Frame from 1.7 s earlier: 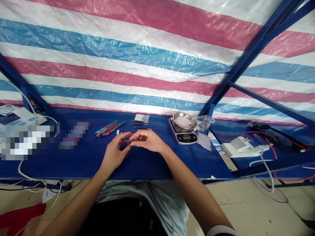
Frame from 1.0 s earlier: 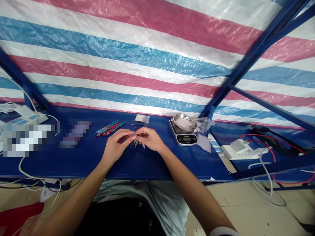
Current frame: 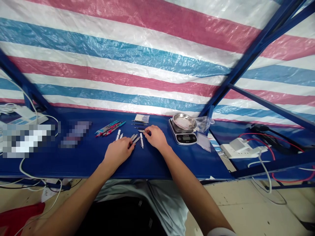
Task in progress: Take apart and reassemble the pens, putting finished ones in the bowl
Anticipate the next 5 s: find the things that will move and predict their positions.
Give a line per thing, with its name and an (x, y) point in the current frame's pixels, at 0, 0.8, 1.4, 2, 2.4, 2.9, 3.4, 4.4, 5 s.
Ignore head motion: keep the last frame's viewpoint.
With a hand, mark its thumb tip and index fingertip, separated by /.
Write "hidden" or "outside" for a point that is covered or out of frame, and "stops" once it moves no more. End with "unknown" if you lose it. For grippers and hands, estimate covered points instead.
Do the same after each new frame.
left hand: (134, 144)/(130, 147) (133, 137)/(135, 132) (136, 137)/(135, 137) (132, 129)/(135, 126) (135, 132)/(137, 129) (135, 133)/(137, 129) unknown
right hand: (145, 132)/(145, 132) (138, 140)/(137, 137) (143, 131)/(142, 131) (142, 129)/(138, 121) (140, 133)/(137, 121) (140, 132)/(139, 119) (140, 132)/(141, 117) (140, 132)/(141, 117) (139, 131)/(136, 125)

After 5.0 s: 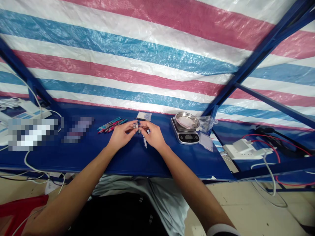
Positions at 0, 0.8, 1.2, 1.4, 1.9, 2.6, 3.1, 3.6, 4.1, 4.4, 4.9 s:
white pen barrel: (149, 133) (149, 133) (143, 129) (143, 129) (141, 126) (145, 128) (147, 128) (148, 128) (144, 124) (146, 129) (146, 124)
white pen barrel: hidden hidden (123, 134) (124, 133) (127, 129) hidden hidden hidden hidden hidden hidden
white pen barrel: (120, 141) (120, 141) (120, 134) (121, 134) (124, 129) hidden hidden hidden hidden hidden hidden
left hand: (138, 130)/(137, 120) (129, 125)/(130, 120) (124, 136)/(123, 129) (127, 136)/(125, 130) (131, 128)/(130, 123) (135, 122)/(136, 117) (134, 122)/(135, 119) (135, 124)/(136, 121) (140, 137)/(141, 131) (139, 131)/(139, 131) (138, 126)/(137, 122)
right hand: (141, 129)/(139, 122) (150, 124)/(148, 122) (146, 130)/(147, 130) (144, 130)/(145, 129) (142, 128)/(142, 129) (141, 128)/(142, 129) (142, 128)/(143, 128) (143, 128)/(144, 129) (143, 129)/(143, 126) (142, 130)/(142, 129) (146, 121)/(145, 121)

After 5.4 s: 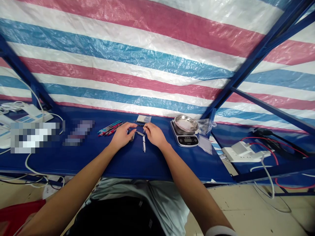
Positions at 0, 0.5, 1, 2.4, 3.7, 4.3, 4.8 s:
right hand: (145, 128)/(143, 128) (144, 128)/(144, 129) (142, 127)/(142, 131) (142, 131)/(142, 130) (142, 132)/(141, 129) (143, 126)/(144, 137) (143, 125)/(144, 135)

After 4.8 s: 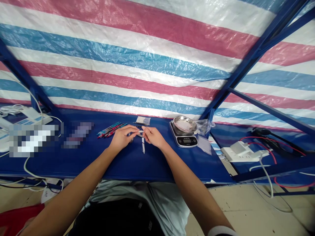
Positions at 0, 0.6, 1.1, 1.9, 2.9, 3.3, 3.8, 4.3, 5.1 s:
left hand: (139, 133)/(140, 132) (139, 132)/(139, 126) (138, 132)/(139, 130) (138, 131)/(139, 127) (139, 133)/(142, 131) (139, 134)/(143, 131) (141, 135)/(144, 133) (139, 129)/(140, 136) (137, 129)/(139, 130)
right hand: (142, 126)/(144, 136) (144, 125)/(146, 135) (142, 127)/(144, 136) (142, 129)/(144, 126) (144, 126)/(145, 135) (144, 125)/(147, 136) (144, 125)/(151, 136) (142, 126)/(145, 134) (142, 130)/(142, 129)

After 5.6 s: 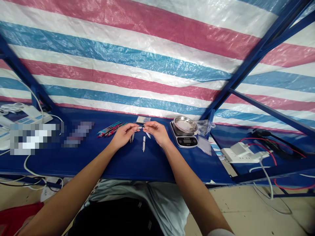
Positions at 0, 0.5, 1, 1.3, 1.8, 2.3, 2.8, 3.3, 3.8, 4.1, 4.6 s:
grey pen grip section: (133, 138) (133, 138) (133, 138) (133, 138) (133, 138) (132, 137) (137, 130) (138, 129) (137, 132) stops
left hand: (137, 128)/(139, 126) (138, 131)/(139, 129) (140, 133)/(142, 132) (140, 134)/(141, 128) (124, 124)/(126, 123) (123, 123)/(125, 122) (133, 130)/(135, 127) (134, 129)/(134, 126) (138, 133)/(137, 131) (138, 133)/(138, 132) (141, 134)/(141, 135)
right hand: (145, 128)/(146, 124) (144, 131)/(143, 128) (144, 125)/(142, 126) (144, 126)/(143, 129) (141, 133)/(138, 133) (134, 140)/(134, 141) (139, 133)/(135, 131) (139, 131)/(139, 129) (139, 130)/(139, 131) (139, 129)/(141, 132) (142, 125)/(146, 137)

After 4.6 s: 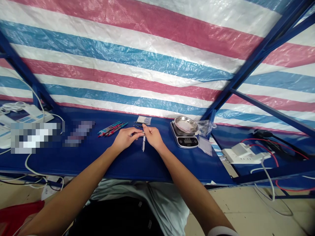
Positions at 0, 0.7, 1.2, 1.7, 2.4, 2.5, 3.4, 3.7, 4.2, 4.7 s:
left hand: (142, 134)/(142, 134) (138, 130)/(139, 128) (138, 129)/(138, 133) (136, 127)/(137, 125) (137, 130)/(135, 127) (137, 130)/(135, 127) (139, 132)/(139, 131) (140, 133)/(138, 130) (139, 133)/(139, 127) (135, 134)/(133, 130)
right hand: (143, 125)/(146, 136) (143, 127)/(142, 131) (141, 133)/(142, 128) (142, 131)/(142, 130) (139, 140)/(138, 141) (139, 139)/(138, 140) (141, 130)/(141, 132) (142, 128)/(146, 137) (142, 126)/(145, 136) (143, 131)/(142, 131)

